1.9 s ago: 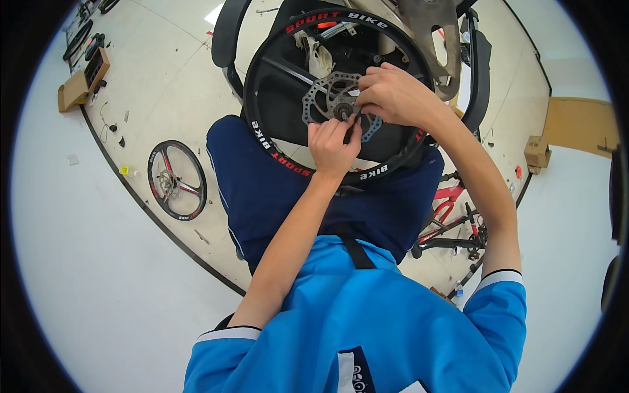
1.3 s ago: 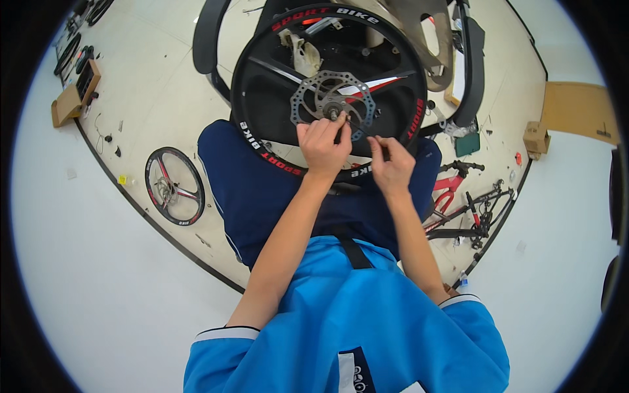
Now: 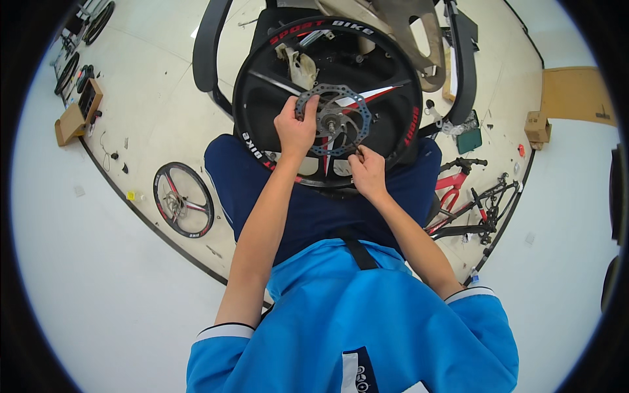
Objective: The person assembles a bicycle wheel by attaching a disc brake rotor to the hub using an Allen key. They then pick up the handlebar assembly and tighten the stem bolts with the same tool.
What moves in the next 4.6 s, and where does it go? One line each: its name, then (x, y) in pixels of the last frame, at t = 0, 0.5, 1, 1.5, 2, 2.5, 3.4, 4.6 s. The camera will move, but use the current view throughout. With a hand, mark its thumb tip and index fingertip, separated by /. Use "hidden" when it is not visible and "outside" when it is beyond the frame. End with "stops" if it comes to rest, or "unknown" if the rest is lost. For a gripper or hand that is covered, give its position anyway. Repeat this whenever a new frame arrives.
black Allen key: (357, 150) (387, 111) (381, 108) (398, 126) (334, 110) (335, 110) (357, 101) (330, 116)
left hand: (317, 98)/(308, 110) (313, 99)/(304, 109) (308, 104)/(302, 106) (291, 120)/(286, 120) (321, 111)/(320, 109) (324, 113)/(321, 109) (324, 111)/(322, 109) (326, 120)/(323, 112)
right hand: (352, 155)/(358, 161) (374, 123)/(379, 125) (370, 114)/(375, 116) (385, 119)/(387, 121) (335, 115)/(330, 105) (335, 115)/(333, 105) (340, 104)/(338, 105) (329, 120)/(326, 110)

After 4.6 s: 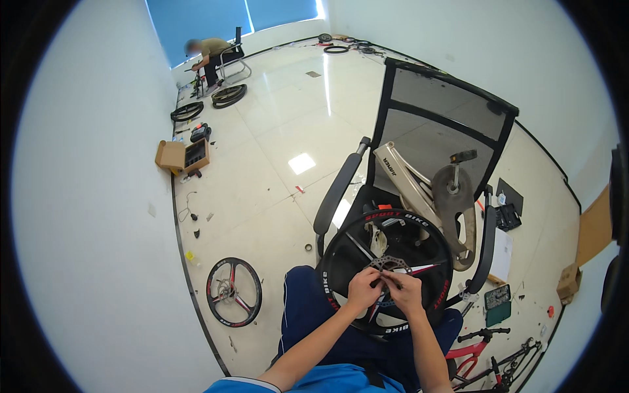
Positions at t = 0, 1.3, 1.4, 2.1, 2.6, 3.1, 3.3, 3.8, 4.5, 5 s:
black Allen key: (387, 277) (389, 271) (385, 271) (384, 272) (389, 270) (395, 278) (394, 278) (391, 281) (388, 257) (390, 254)
right hand: (386, 280)/(386, 273) (381, 274)/(392, 272) (381, 275)/(385, 264) (382, 278)/(384, 270) (384, 274)/(393, 271) (387, 278)/(386, 272) (389, 284)/(387, 274) (404, 278)/(402, 268) (397, 254)/(393, 248) (398, 252)/(393, 241)

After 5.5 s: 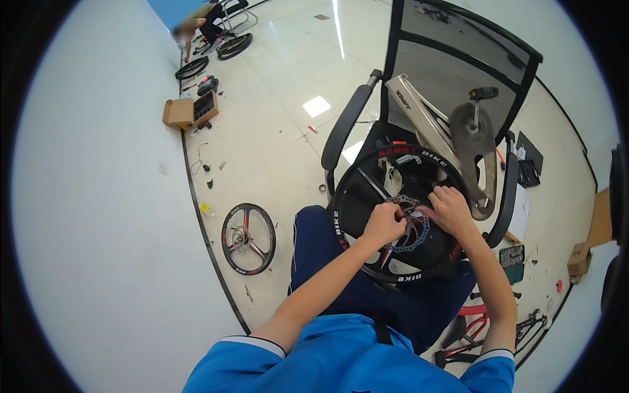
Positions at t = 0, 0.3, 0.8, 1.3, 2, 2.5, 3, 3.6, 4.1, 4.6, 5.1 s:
black Allen key: (415, 208) (414, 211) (416, 210) (415, 227) (417, 219) (425, 244) (433, 270) (401, 265) (400, 266) (393, 268) (397, 264)
small rotor bolt: hidden hidden hidden hidden hidden hidden hidden (389, 229) (395, 215) stops
left hand: (404, 219)/(400, 216) (401, 218)/(397, 214) (407, 188)/(396, 199) (403, 191)/(394, 201) (398, 182)/(388, 184) (418, 266)/(422, 253) (420, 244)/(430, 236) (389, 235)/(386, 229) (391, 218)/(391, 209) (388, 218)/(389, 208) (388, 219)/(390, 213)
right hand: (421, 210)/(434, 202) (417, 215)/(432, 205) (414, 216)/(434, 208) (412, 243)/(434, 238) (419, 222)/(417, 234) (405, 220)/(401, 232) (445, 261)/(436, 269) (407, 278)/(398, 282) (406, 278)/(398, 282) (400, 280)/(391, 283) (403, 276)/(393, 279)

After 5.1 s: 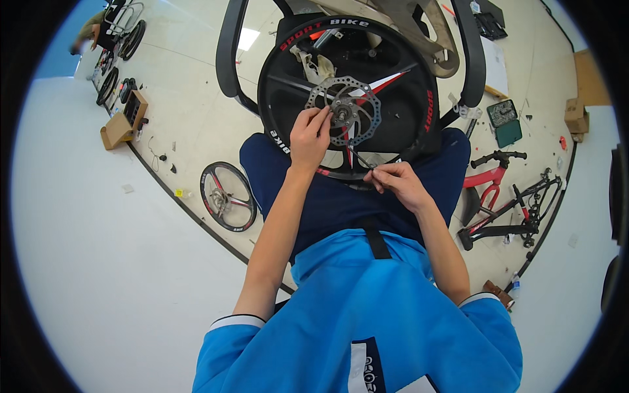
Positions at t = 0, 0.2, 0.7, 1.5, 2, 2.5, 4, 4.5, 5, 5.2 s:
black Allen key: (362, 161) (359, 161) (360, 162) (359, 164) (363, 161) hidden (360, 97) (347, 104) (344, 106) (338, 109)
right hand: (375, 172)/(366, 180) (372, 173)/(364, 180) (374, 176)/(366, 183) (371, 176)/(364, 184) (374, 171)/(365, 179) (375, 171)/(369, 177) (372, 100)/(367, 111) (338, 109)/(335, 105) (340, 114)/(339, 109) (337, 115)/(343, 111)

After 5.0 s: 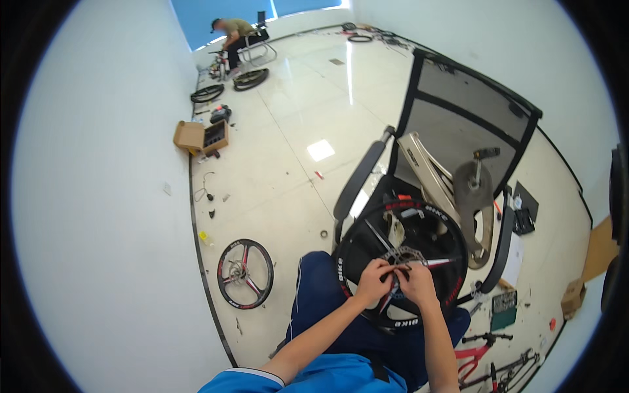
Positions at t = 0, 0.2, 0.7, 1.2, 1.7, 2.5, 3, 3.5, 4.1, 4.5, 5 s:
black Allen key: (402, 267) (396, 267) (395, 269) (401, 273) (399, 266) (398, 266) (400, 264) (399, 265) (381, 293) (392, 284) (399, 257)
left hand: (391, 274)/(393, 266) (389, 272)/(391, 264) (390, 274)/(391, 266) (390, 274)/(392, 266) (390, 272)/(391, 265) (389, 270)/(392, 262) (394, 270)/(396, 263) (396, 270)/(400, 266) (390, 292)/(392, 286) (388, 288)/(385, 284) (396, 268)/(393, 265)
right hand: (396, 271)/(397, 268) (393, 271)/(397, 270) (392, 276)/(392, 266) (395, 275)/(394, 267) (392, 271)/(398, 264) (394, 271)/(397, 263) (396, 272)/(402, 257) (413, 271)/(411, 265) (387, 296)/(385, 282) (408, 285)/(407, 280) (408, 249)/(406, 246)

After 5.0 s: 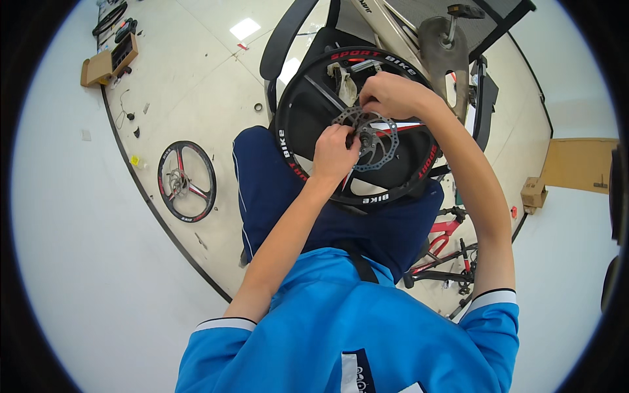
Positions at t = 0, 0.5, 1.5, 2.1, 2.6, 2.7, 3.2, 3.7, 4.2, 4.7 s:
black Allen key: (358, 120) (354, 120) (345, 119) (346, 117) (356, 125) (355, 124) (349, 114) (327, 155) (320, 163) (322, 161)
left hand: (356, 134)/(351, 131) (356, 135)/(349, 133) (353, 139)/(346, 139) (350, 136)/(344, 135) (355, 137)/(348, 137) (354, 136)/(346, 136) (349, 131)/(341, 134) (333, 169)/(331, 171) (320, 181)/(315, 181) (323, 178)/(319, 179)
right hand: (370, 110)/(367, 106) (361, 107)/(358, 105) (351, 102)/(343, 101) (358, 118)/(354, 95) (363, 128)/(369, 108) (364, 124)/(368, 102) (386, 161)/(389, 156) (392, 157)/(395, 153) (352, 153)/(356, 151) (352, 147)/(350, 146)

